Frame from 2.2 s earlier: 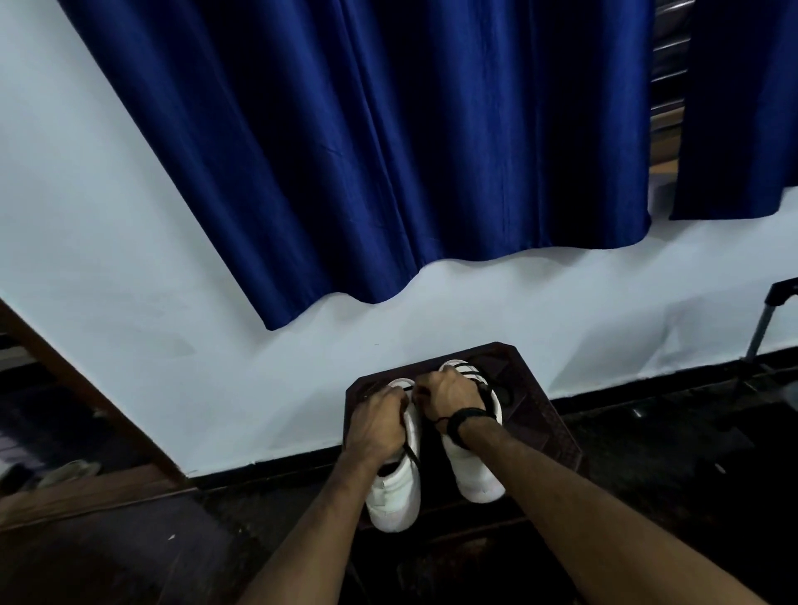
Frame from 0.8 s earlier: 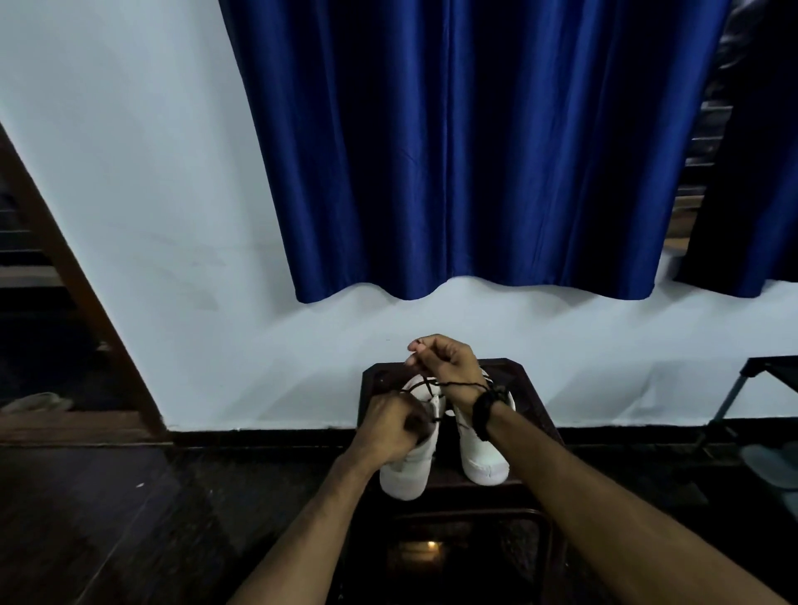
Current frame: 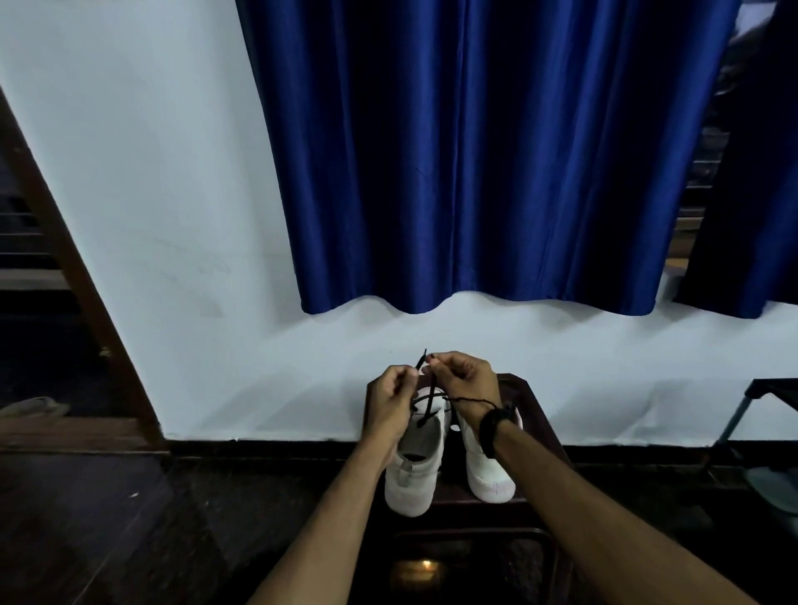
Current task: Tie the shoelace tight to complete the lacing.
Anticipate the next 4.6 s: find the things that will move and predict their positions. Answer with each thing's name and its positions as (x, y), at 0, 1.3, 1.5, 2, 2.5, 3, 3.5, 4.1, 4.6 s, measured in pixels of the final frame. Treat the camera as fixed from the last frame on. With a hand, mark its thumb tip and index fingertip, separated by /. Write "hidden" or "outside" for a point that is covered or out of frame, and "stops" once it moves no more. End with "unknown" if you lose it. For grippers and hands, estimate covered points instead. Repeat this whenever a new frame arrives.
white sneaker: (418, 452) (418, 452) (418, 452) (417, 446) (415, 440) stops
black shoelace: (430, 389) (423, 416) (424, 415) (430, 371) (439, 337) (429, 307) (405, 343) (405, 409) (413, 453)
left hand: (415, 367)/(420, 375) (420, 379)/(421, 380) (420, 376)/(421, 381) (426, 310)/(426, 314) (445, 227)/(443, 230) (416, 158)/(418, 167) (427, 172)/(423, 183) (388, 337)/(383, 353) (432, 410)/(426, 426)
right hand: (432, 363)/(425, 365) (417, 385)/(428, 374) (417, 386)/(432, 372) (398, 462)/(392, 442) (402, 485)/(394, 443) (409, 465)/(397, 430) (405, 429)/(418, 393) (407, 428)/(394, 426) (415, 445)/(405, 441)

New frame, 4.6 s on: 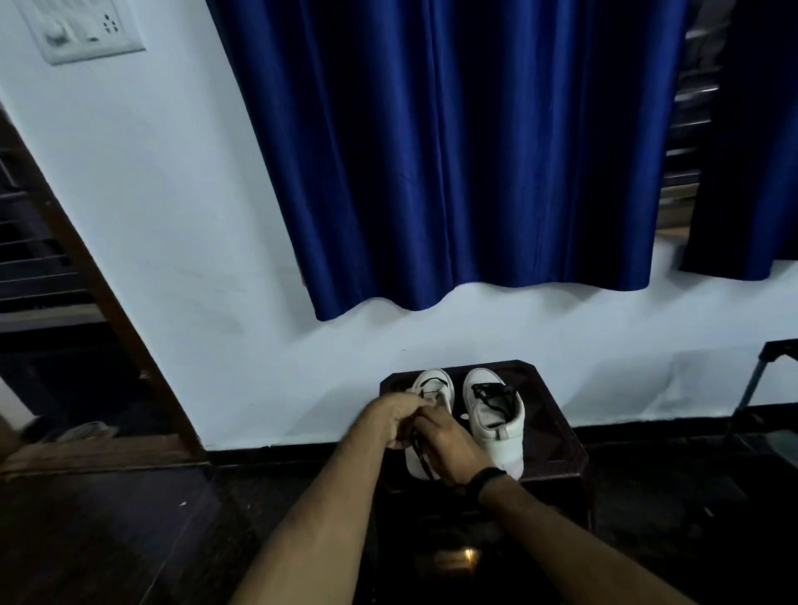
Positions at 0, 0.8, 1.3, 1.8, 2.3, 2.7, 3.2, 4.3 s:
black shoelace: (420, 443) (424, 394) (421, 403) (421, 413) (421, 435) (433, 452) (430, 426) (435, 427)
left hand: (436, 402)/(431, 416) (415, 408)/(419, 410) (422, 428)/(431, 435) (393, 404)/(409, 427) (363, 394)/(369, 391) (424, 399)/(438, 416) (407, 399)/(416, 422) (423, 390)/(424, 393)
right hand: (420, 435)/(411, 432) (426, 431)/(423, 423) (433, 430)/(437, 408) (426, 427)/(438, 441) (438, 432)/(439, 462) (417, 418)/(430, 434) (443, 407)/(444, 416) (443, 398)/(443, 395)

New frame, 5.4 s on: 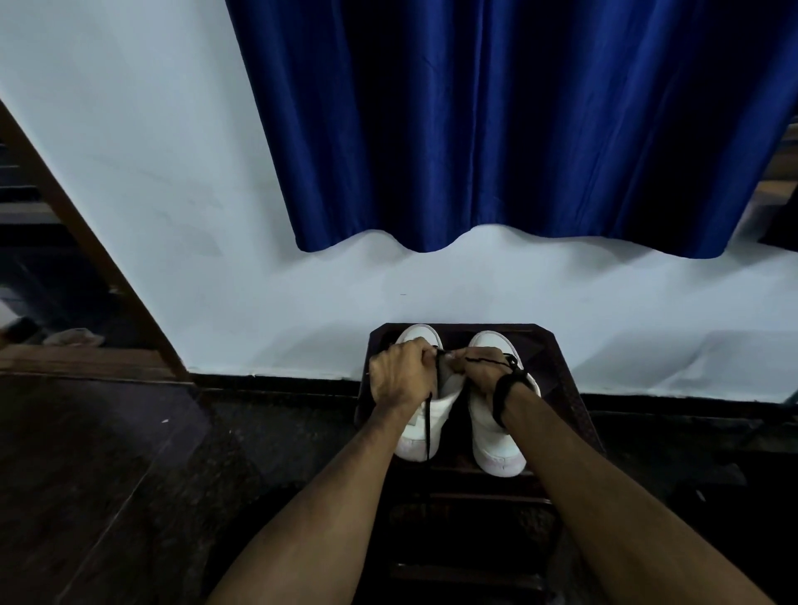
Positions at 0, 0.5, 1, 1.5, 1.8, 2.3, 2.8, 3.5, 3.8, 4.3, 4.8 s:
left hand: (428, 347)/(425, 347) (428, 355)/(422, 351) (435, 352)/(428, 362) (428, 350)/(427, 357) (431, 354)/(427, 351) (426, 357)/(423, 360) (429, 360)/(430, 360) (431, 356)/(427, 357) (432, 356)/(429, 357) (431, 354)/(432, 352) (431, 364)/(435, 355)

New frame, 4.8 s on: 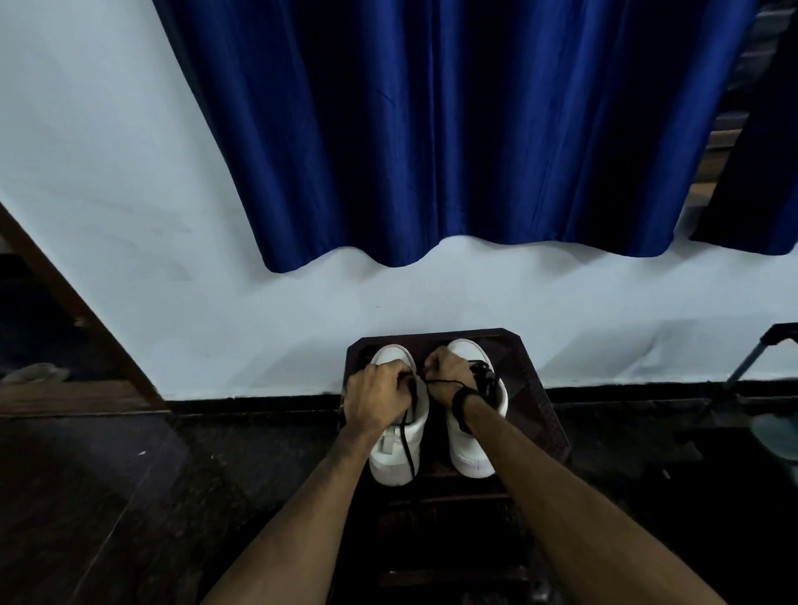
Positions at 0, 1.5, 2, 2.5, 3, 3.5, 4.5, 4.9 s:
black shoelace: (409, 407) (410, 376) (407, 379) (409, 374) (410, 380) (413, 397) (390, 379) (393, 381)
left hand: (406, 375)/(409, 367) (374, 399)/(364, 371) (374, 395)/(370, 373) (372, 401)/(364, 380) (392, 390)/(387, 378) (404, 386)/(397, 395) (393, 358)/(386, 376) (358, 346)/(348, 371)
right hand: (427, 371)/(428, 367) (451, 310)/(446, 320) (452, 370)/(460, 358) (445, 319)/(472, 309) (457, 365)/(482, 378) (410, 388)/(427, 390) (423, 387)/(426, 371) (437, 340)/(435, 358)

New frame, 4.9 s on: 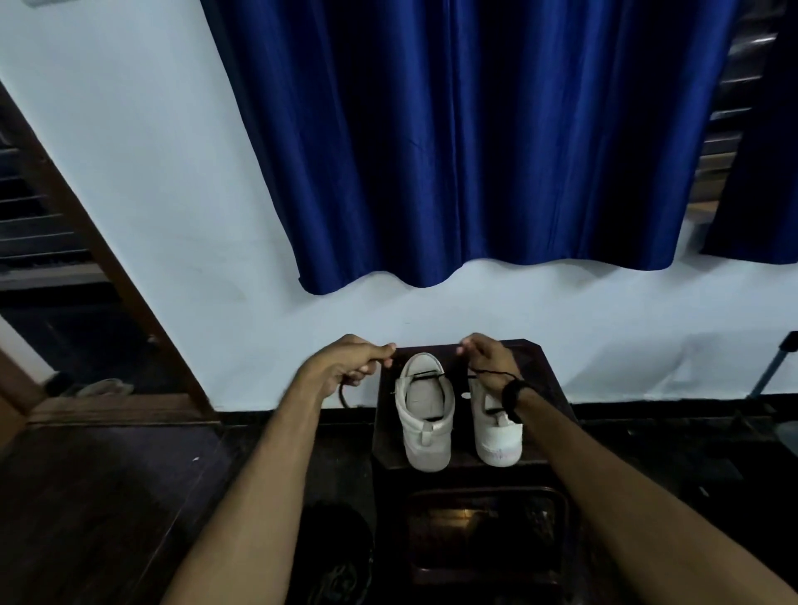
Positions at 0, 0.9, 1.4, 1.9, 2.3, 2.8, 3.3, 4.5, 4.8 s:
black shoelace: (424, 375) (422, 375) (418, 371) (412, 374) (414, 376) (412, 379) (409, 379) (399, 379) (372, 391)
left hand: (395, 345)/(387, 366) (427, 367)/(421, 374) (409, 380)/(410, 389) (397, 386)/(405, 390) (398, 388)/(401, 390) (398, 390)/(404, 386) (398, 390)/(404, 388) (376, 382)/(384, 379) (338, 361)/(340, 369)
right hand: (461, 342)/(459, 357) (426, 388)/(409, 358) (422, 365)/(415, 362) (421, 364)/(419, 367) (427, 376)/(426, 378) (417, 374)/(421, 377) (420, 373)/(421, 380) (418, 386)/(427, 389) (418, 394)/(431, 388)

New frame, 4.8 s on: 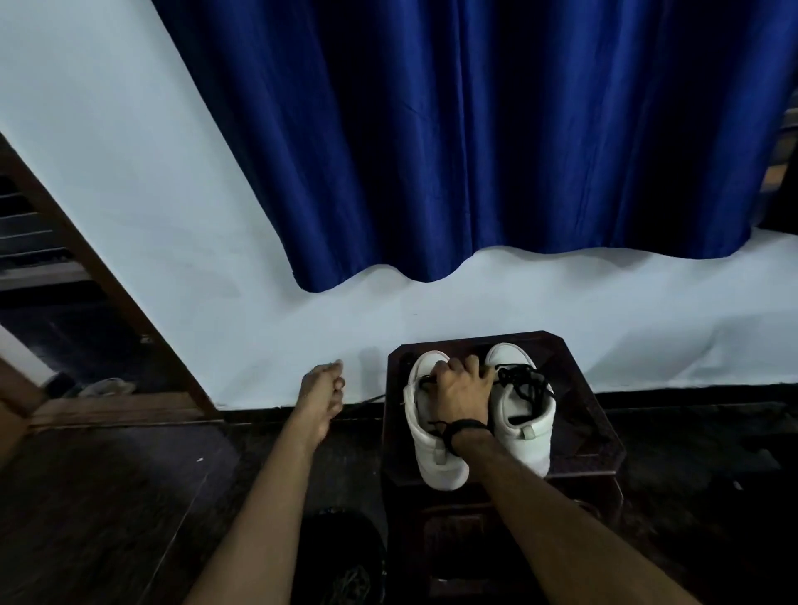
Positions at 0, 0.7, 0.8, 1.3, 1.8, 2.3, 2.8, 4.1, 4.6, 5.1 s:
black shoelace: (378, 398) (389, 379) (378, 385) (426, 380) (420, 380) (437, 378) (460, 344) (424, 371) (425, 370) (428, 365)
left hand: (339, 365)/(341, 375) (338, 384)/(346, 380) (297, 397)/(298, 395) (403, 399)/(413, 385) (378, 387)/(385, 393) (410, 387)/(404, 391) (451, 351)/(470, 372) (405, 395)/(417, 389) (407, 398)/(413, 392) (410, 392)/(415, 393)
right hand: (430, 399)/(444, 393) (451, 393)/(445, 372) (452, 391)/(445, 368) (453, 392)/(446, 370) (454, 392)/(456, 369) (458, 359)/(472, 370) (469, 302)/(449, 303) (439, 366)/(426, 361) (429, 376)/(429, 375) (422, 380)/(428, 383)

